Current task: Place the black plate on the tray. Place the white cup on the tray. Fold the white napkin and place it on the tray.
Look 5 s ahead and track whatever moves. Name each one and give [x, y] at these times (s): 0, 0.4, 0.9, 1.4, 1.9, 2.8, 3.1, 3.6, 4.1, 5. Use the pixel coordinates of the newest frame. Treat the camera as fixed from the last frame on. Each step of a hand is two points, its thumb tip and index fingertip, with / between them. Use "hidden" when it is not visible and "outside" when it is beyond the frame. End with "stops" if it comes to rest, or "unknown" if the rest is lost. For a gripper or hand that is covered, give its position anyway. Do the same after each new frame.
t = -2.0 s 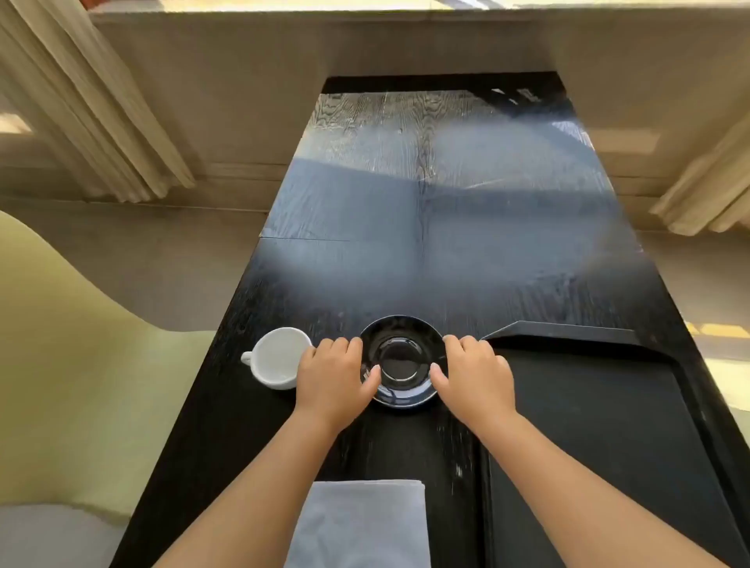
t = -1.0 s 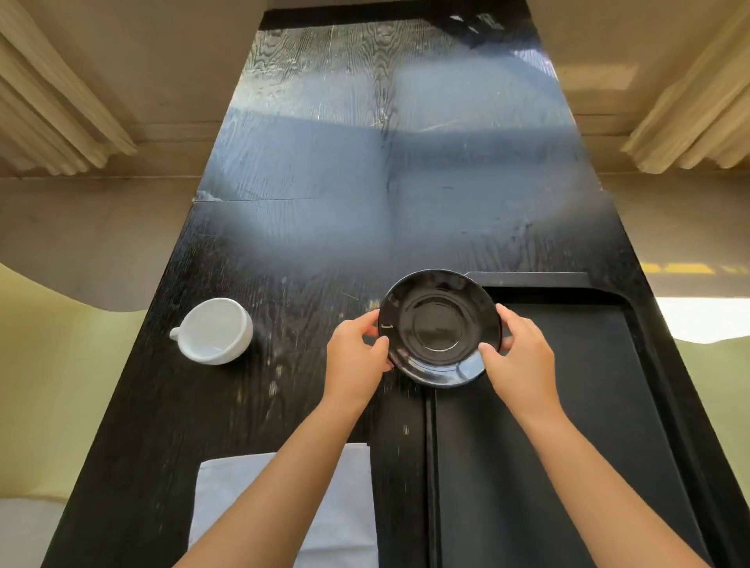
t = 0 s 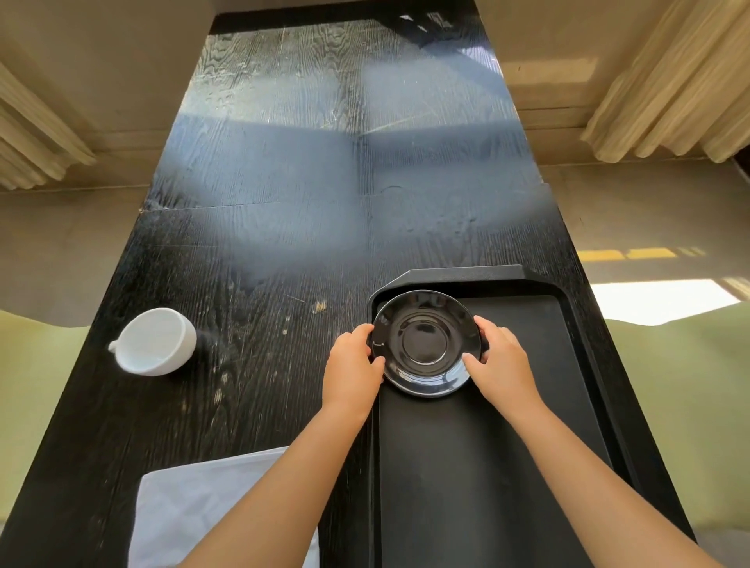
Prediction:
white cup: [155, 342] [155, 342] [155, 342] [157, 342] [200, 360] [436, 559] stops
white napkin: [217, 515] [217, 515] [217, 515] [217, 515] [217, 515] [217, 515] [217, 515] [217, 515] [238, 547] outside
left hand: [379, 352]/[373, 321] [322, 353]/[314, 329] [112, 369]/[93, 379] [150, 359]/[140, 352] [177, 379]/[180, 337] [398, 557]/[402, 503] [400, 563]/[410, 507] outside/[280, 546] outside outside
right hand: [464, 355]/[472, 316] [378, 358]/[385, 342] [174, 345]/[191, 316] [181, 335]/[179, 305] [230, 349]/[226, 323] outside/[476, 542] outside/[477, 534] outside/[386, 549] outside outside

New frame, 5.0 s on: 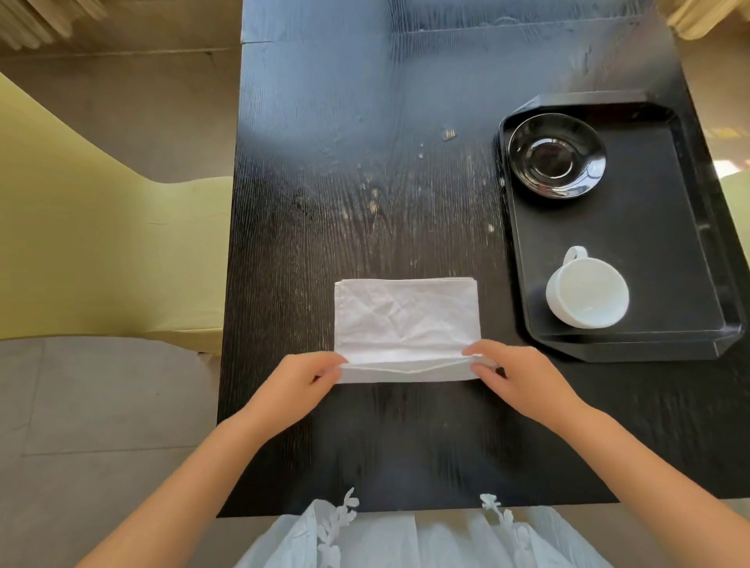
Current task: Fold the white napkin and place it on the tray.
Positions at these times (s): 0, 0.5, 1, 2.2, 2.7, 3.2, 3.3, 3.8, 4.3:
white napkin: [407, 331] [406, 314] [408, 310] [408, 321] [441, 302] [671, 224] [688, 226] [660, 237] [664, 233]
left hand: [339, 367]/[350, 358] [339, 281]/[342, 279] [368, 290]/[367, 252] [346, 315]/[336, 296] [379, 266]/[384, 261] [636, 138]/[650, 139] [658, 143]/[672, 146] [640, 165]/[642, 175] [650, 167]/[645, 169]
right hand: [475, 366]/[466, 353] [463, 288]/[461, 282] [441, 300]/[444, 264] [460, 317]/[467, 293] [508, 310]/[501, 309] [731, 279]/[732, 262] [736, 283]/[749, 267] [691, 291]/[697, 259] [695, 313]/[696, 280]

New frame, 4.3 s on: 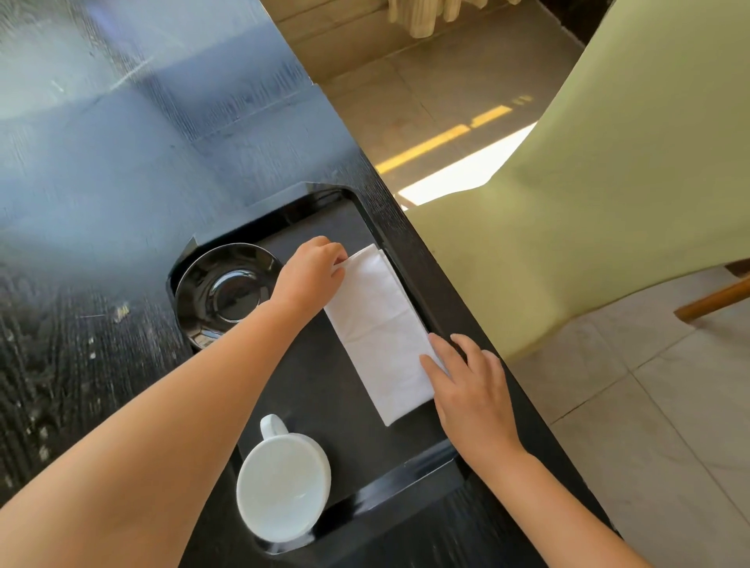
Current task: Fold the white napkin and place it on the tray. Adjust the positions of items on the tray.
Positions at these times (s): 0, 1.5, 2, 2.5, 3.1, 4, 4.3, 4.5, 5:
black saucer plate: [232, 295] [252, 320] stops
white cup: [284, 486] [284, 486] [284, 486] [286, 464] [287, 428] [295, 434] stops
white napkin: [380, 331] [374, 332] [374, 332] [374, 332] [374, 332] [378, 329] [362, 327] stops
left hand: [340, 261]/[344, 259] [211, 352]/[196, 337] [223, 453]/[209, 421] [258, 484]/[249, 439] [260, 443]/[252, 405] [373, 350]/[379, 291] [357, 347]/[362, 286] [359, 346]/[365, 284] [359, 347]/[369, 285]
right hand: [450, 404]/[434, 367] [297, 305]/[294, 277] [302, 425]/[302, 377] [314, 443]/[300, 410] [316, 408]/[306, 376] [380, 404]/[382, 350] [364, 399]/[363, 341] stops

